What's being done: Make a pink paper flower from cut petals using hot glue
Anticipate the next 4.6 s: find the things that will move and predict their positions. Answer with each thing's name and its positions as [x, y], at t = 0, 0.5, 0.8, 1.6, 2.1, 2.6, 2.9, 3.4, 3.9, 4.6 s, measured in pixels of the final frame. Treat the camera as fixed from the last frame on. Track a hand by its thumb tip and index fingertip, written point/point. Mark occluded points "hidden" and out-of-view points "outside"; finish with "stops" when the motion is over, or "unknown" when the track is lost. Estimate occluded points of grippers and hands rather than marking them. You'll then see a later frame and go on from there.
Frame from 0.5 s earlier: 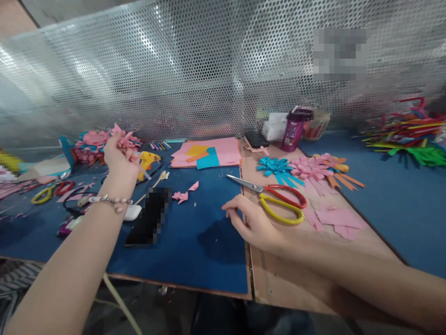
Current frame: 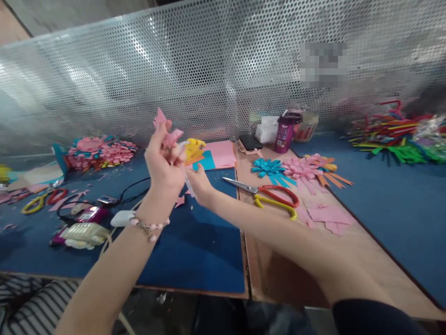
pink paper flower: [167, 131] [213, 171] [191, 173] [204, 185] stops
yellow hot glue gun: [193, 150] [221, 173] [243, 188] [241, 199] stops
left hand: [160, 122]/[169, 124] [209, 158]/[212, 159] [193, 166]/[194, 164] [206, 180]/[208, 180] [208, 182]/[209, 183] [207, 182]/[208, 182] [207, 182]/[209, 182] [206, 182]/[207, 182] [205, 185]/[206, 184] [204, 183]/[204, 184]
right hand: [179, 166]/[190, 157] [209, 181]/[209, 176] [231, 208]/[228, 190] [225, 206]/[221, 218] [226, 205]/[226, 220] [226, 207]/[229, 220] [226, 206]/[230, 220] [227, 206]/[231, 220] [226, 205]/[230, 220] [228, 203]/[227, 215]

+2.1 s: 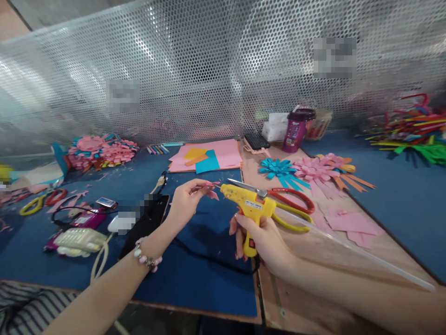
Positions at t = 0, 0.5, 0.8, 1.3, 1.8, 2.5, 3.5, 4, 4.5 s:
pink paper flower: [208, 190] [209, 189] [209, 188] [209, 188] [209, 189] [208, 189] [128, 163] [110, 170] [135, 168]
yellow hot glue gun: [249, 205] [250, 205] [250, 205] [251, 205] [251, 205] [251, 205] [183, 152] [113, 166] [125, 182]
left hand: [213, 185]/[214, 186] [211, 185]/[213, 185] [211, 185]/[214, 185] [210, 185]/[211, 184] [209, 188]/[210, 186] [208, 186]/[209, 187] [131, 158]/[128, 157] [107, 159]/[109, 157] [134, 158]/[139, 159]
right hand: [234, 213]/[234, 229] [234, 214]/[237, 229] [234, 214]/[238, 228] [234, 213]/[239, 228] [234, 212]/[238, 229] [235, 210]/[234, 223] [171, 160]/[167, 168] [108, 164]/[111, 168] [183, 183]/[177, 184]

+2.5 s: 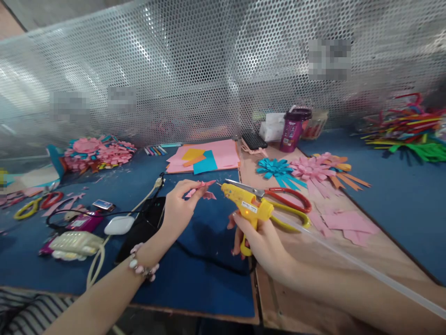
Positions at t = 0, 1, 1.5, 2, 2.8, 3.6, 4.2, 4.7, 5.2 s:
pink paper flower: [205, 190] [123, 165] [105, 172] [131, 170] [186, 182] [192, 186] [196, 187] [211, 198] [213, 203]
yellow hot glue gun: [249, 205] [181, 153] [111, 168] [123, 183] stops
folded pink paper petal: [190, 193] [190, 193] [190, 193] [190, 193] [207, 198] [207, 203] [213, 198] [218, 192] [221, 194]
left hand: [205, 187]/[206, 188] [126, 160]/[124, 159] [102, 161]/[104, 159] [130, 159]/[135, 161] [184, 178]/[186, 176] [189, 182]/[193, 180] [193, 183]/[197, 182] [211, 194]/[213, 194] [213, 199]/[216, 198]
right hand: [232, 210]/[231, 224] [168, 161]/[163, 169] [103, 166]/[106, 170] [181, 184]/[174, 185] [216, 194]/[208, 192] [221, 210]/[210, 210] [218, 211]/[209, 208] [226, 190]/[231, 180] [227, 192]/[229, 183]

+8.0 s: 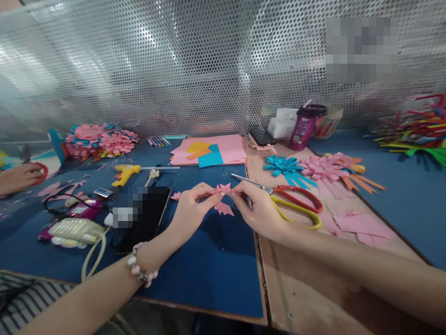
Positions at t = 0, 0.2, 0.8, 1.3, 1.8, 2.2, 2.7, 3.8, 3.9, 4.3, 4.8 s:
pink paper flower: [223, 197] [224, 198] [235, 209] [244, 239] [244, 252] [243, 251] [244, 251] [243, 247] [243, 247] [245, 254] [240, 259]
left hand: [223, 193]/[223, 199] [223, 194]/[223, 201] [227, 210]/[232, 211] [239, 234]/[247, 236] [242, 250]/[248, 250] [240, 249]/[248, 251] [239, 249]/[245, 249] [241, 246]/[245, 244] [241, 246]/[246, 244] [239, 249]/[249, 254] [241, 259]/[243, 260]
right hand: [231, 194]/[235, 201] [232, 194]/[234, 201] [237, 213]/[234, 208] [253, 237]/[249, 237] [250, 256]/[248, 251] [251, 257]/[248, 251] [251, 255]/[247, 249] [252, 248]/[248, 245] [250, 246]/[249, 244] [247, 253]/[259, 261] [254, 260]/[264, 273]

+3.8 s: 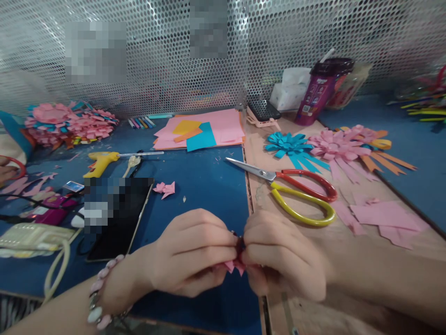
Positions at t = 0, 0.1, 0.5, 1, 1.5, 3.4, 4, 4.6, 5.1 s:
pink paper flower: [234, 265] [235, 266] [238, 271] [231, 277] [238, 279] hidden [97, 152] [220, 168] [223, 176]
yellow hot glue gun: [102, 161] [102, 161] [102, 161] [102, 161] [102, 161] hidden [112, 149] [237, 138] [262, 159]
left hand: [231, 264]/[238, 261] [231, 264]/[239, 261] [230, 265]/[243, 273] [232, 276]/[235, 281] [234, 277]/[247, 286] unknown
right hand: [248, 266]/[242, 264] [244, 264]/[242, 263] [241, 269]/[257, 277] [250, 280]/[263, 293] [249, 311]/[260, 287] [246, 249]/[229, 253] [244, 244]/[229, 248] [253, 166]/[228, 163] [266, 173]/[250, 172]

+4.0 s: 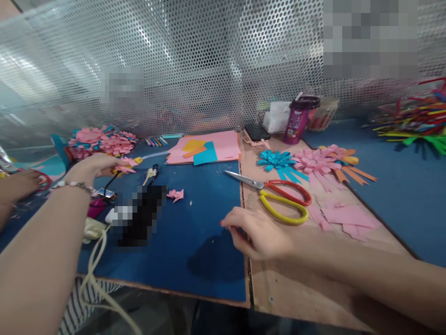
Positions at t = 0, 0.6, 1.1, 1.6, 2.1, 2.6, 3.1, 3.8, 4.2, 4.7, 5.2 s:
pink paper flower: [125, 166] [217, 176] [219, 181] [200, 174] [206, 181] [211, 183] [211, 180] stops
yellow hot glue gun: [131, 163] [231, 156] [253, 172] [245, 187] [251, 187] [253, 190] [252, 195] stops
left hand: [130, 160]/[128, 159] [217, 169]/[219, 168] [220, 181]/[220, 183] [199, 166]/[200, 179] [207, 174]/[206, 177] [211, 179]/[208, 176] [210, 175]/[207, 175] [208, 178]/[205, 177] [207, 178]/[205, 178] [207, 178]/[203, 177] [206, 180]/[207, 178]
right hand: [233, 229]/[222, 228] [238, 175]/[224, 173] [245, 179]/[237, 179] [235, 193]/[231, 199] [239, 194]/[232, 206] [238, 199]/[233, 205] [236, 202]/[234, 212] [238, 205]/[239, 219] [236, 206]/[242, 222] stops

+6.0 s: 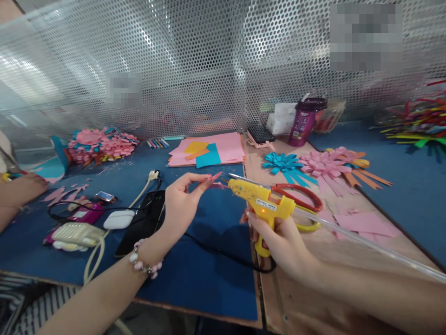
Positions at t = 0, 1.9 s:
pink paper flower: [217, 181] [190, 220]
left hand: [211, 180]/[208, 179] [181, 200]/[177, 199]

